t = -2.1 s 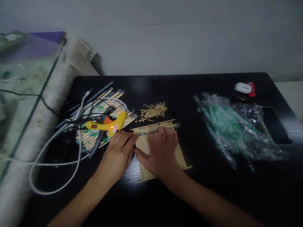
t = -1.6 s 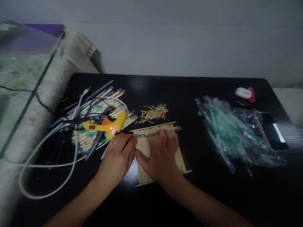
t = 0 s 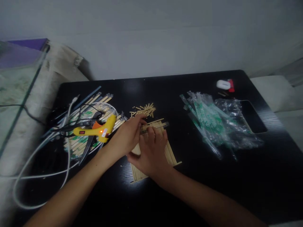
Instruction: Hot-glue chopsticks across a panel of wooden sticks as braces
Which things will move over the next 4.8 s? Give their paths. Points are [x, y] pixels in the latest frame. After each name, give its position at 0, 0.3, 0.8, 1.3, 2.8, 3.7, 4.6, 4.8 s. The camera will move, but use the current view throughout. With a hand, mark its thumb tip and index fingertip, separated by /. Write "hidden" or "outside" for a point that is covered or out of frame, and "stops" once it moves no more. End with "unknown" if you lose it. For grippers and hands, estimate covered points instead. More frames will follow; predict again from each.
left hand: [139, 124]/[147, 117] [143, 123]/[149, 120] [144, 124]/[152, 118] [143, 127]/[152, 121] [144, 127]/[152, 122] stops
right hand: [127, 149]/[138, 135] [128, 149]/[138, 131] [127, 149]/[140, 128] [127, 149]/[138, 129] [127, 149]/[137, 133] stops

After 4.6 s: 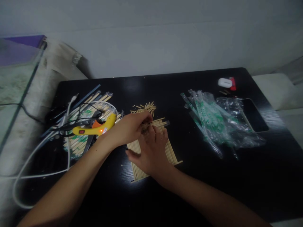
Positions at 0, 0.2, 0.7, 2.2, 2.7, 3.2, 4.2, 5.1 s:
left hand: [142, 126]/[151, 123] [142, 127]/[151, 123] [142, 127]/[152, 123] [141, 127]/[151, 123] [142, 126]/[154, 121] [142, 126]/[155, 122] [141, 126]/[154, 121] [142, 113]/[141, 116]

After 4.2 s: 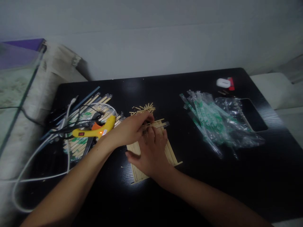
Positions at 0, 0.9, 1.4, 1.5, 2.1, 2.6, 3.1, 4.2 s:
left hand: [141, 128]/[153, 122] [141, 115]/[141, 118] [144, 121]/[148, 125] [144, 121]/[149, 125] [141, 124]/[149, 126] [141, 125]/[149, 126] [141, 124]/[150, 122] [144, 125]/[157, 116]

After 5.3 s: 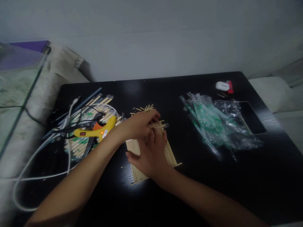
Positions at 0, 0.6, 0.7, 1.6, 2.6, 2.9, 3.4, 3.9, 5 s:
left hand: [146, 127]/[160, 120] [146, 127]/[160, 121] [146, 127]/[160, 121] [146, 127]/[160, 121] [146, 127]/[160, 121] [146, 127]/[160, 121] [146, 127]/[159, 121] [148, 126]/[163, 123] [154, 124]/[161, 126]

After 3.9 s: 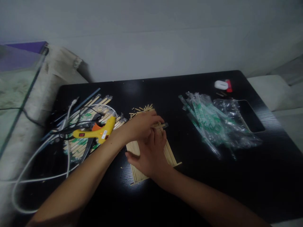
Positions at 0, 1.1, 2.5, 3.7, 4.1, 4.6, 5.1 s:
left hand: [148, 126]/[163, 123] [153, 124]/[160, 126] [156, 122]/[159, 124] [157, 121]/[160, 122] [150, 125]/[158, 114] [144, 125]/[150, 126] [140, 126]/[148, 125]

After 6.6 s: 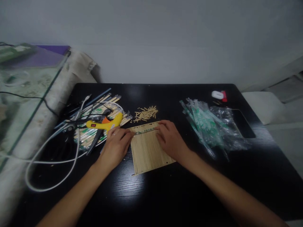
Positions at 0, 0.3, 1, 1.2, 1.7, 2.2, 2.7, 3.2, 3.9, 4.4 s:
yellow hot glue gun: [107, 125] [107, 125] [107, 125] [107, 125] [107, 125] [107, 125] [107, 125] [107, 125] [112, 124] [131, 116]
left hand: [131, 137]/[137, 135] [130, 137]/[136, 135] [136, 144]/[137, 137] [135, 144]/[138, 137] [135, 143]/[138, 137] [135, 142]/[138, 137] [135, 142]/[138, 137] [124, 139]/[130, 131] [107, 128]/[110, 121] [135, 122]/[128, 121]
right hand: [159, 133]/[155, 131] [166, 128]/[165, 125] [160, 131]/[161, 130] [160, 131]/[161, 131] [157, 133]/[160, 130] stops

